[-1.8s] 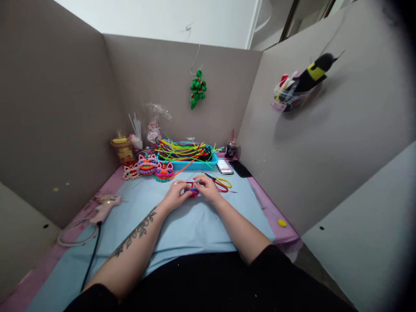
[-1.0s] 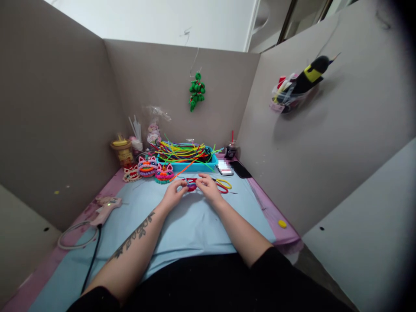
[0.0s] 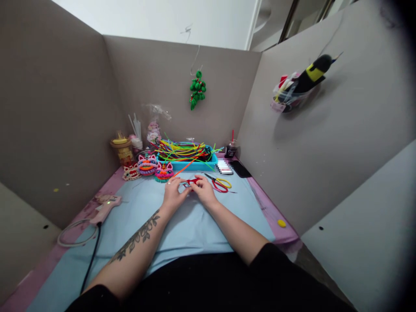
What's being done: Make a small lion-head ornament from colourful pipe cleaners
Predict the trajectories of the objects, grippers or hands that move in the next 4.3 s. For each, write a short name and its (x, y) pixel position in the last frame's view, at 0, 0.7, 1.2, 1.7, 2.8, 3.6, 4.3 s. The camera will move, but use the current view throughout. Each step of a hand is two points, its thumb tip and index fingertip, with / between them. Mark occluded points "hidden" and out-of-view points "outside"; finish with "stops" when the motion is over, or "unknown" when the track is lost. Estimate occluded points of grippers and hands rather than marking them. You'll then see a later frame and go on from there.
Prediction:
right hand: (191, 184)/(194, 189) (194, 179)/(195, 186) (194, 181)/(197, 188) (193, 181)/(194, 186) (192, 186)/(189, 184) (194, 183)/(198, 169) (190, 188)/(190, 183)

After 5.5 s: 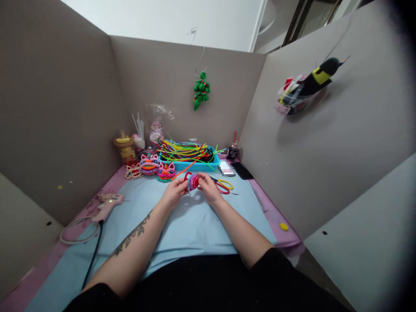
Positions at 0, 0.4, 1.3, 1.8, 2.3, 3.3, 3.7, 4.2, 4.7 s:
left hand: (189, 182)/(189, 183) (192, 187)/(191, 184) (193, 186)/(186, 182) (192, 185)/(187, 180) (188, 183)/(179, 173) (187, 181)/(182, 175) (189, 184)/(182, 175) (187, 181)/(178, 174) (184, 179)/(177, 176)
right hand: (198, 179)/(197, 176) (194, 183)/(194, 176) (192, 184)/(193, 178) (198, 180)/(195, 176) (189, 188)/(190, 188) (194, 184)/(196, 186) (197, 183)/(198, 186) (193, 186)/(193, 189) (193, 186)/(194, 184)

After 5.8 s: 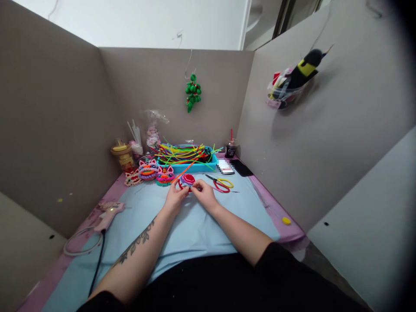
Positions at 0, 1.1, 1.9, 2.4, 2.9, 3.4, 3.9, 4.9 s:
red, purple and blue woven pipe-cleaner ornament: (187, 182) (186, 183) (192, 190) (190, 191) (186, 198) (187, 199) (183, 197) (190, 190)
left hand: (191, 188)/(183, 178) (191, 188)/(183, 179) (190, 190)/(184, 175) (189, 189)/(186, 175) (190, 190)/(190, 186) (189, 191)/(189, 185) (186, 187)/(186, 182) (188, 186)/(185, 179)
right hand: (193, 188)/(193, 188) (193, 190)/(193, 191) (196, 193)/(191, 183) (196, 191)/(193, 187) (192, 197)/(189, 195) (191, 197)/(189, 197) (189, 201)/(188, 202) (194, 186)/(195, 187)

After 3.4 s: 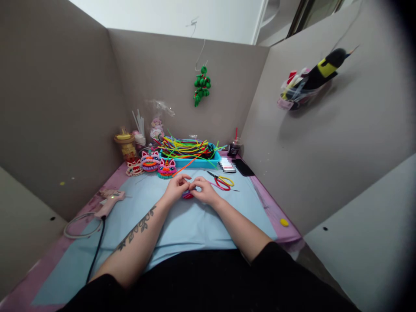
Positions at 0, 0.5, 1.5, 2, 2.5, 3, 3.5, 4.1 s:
red, purple and blue woven pipe-cleaner ornament: (188, 192) (184, 191) (191, 184) (191, 183) (192, 183) (193, 182) (192, 179) (191, 183)
right hand: (192, 191)/(190, 191) (190, 195)/(188, 196) (196, 181)/(196, 181) (196, 182)/(198, 181) (196, 182)/(194, 181) (197, 178)/(195, 177) (200, 182)/(198, 175) (198, 180)/(198, 181)

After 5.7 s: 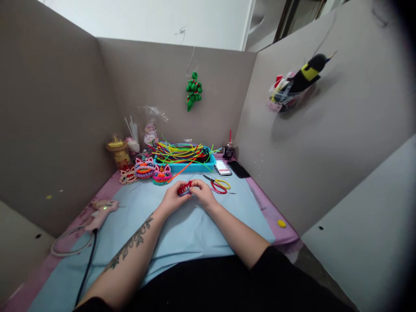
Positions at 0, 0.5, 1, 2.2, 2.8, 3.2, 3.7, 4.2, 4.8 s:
right hand: (192, 189)/(192, 188) (190, 191)/(188, 188) (190, 193)/(192, 178) (188, 197)/(187, 179) (190, 193)/(190, 181) (190, 193)/(191, 190) (189, 194)/(187, 195) (191, 187)/(194, 180) (192, 188)/(190, 184)

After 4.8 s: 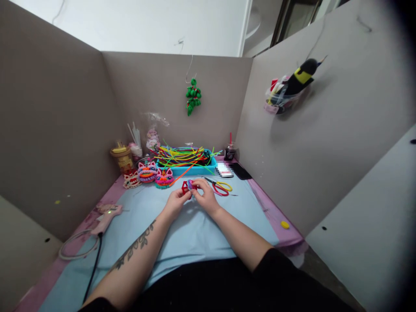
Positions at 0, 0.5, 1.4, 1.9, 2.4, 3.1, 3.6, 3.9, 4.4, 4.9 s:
left hand: (192, 193)/(194, 190) (190, 189)/(193, 192) (191, 191)/(193, 196) (185, 186)/(189, 188) (184, 184)/(188, 186) (189, 189)/(185, 188) (187, 187)/(184, 187) (186, 186)/(184, 186) (186, 187)/(182, 186) (183, 185)/(182, 185)

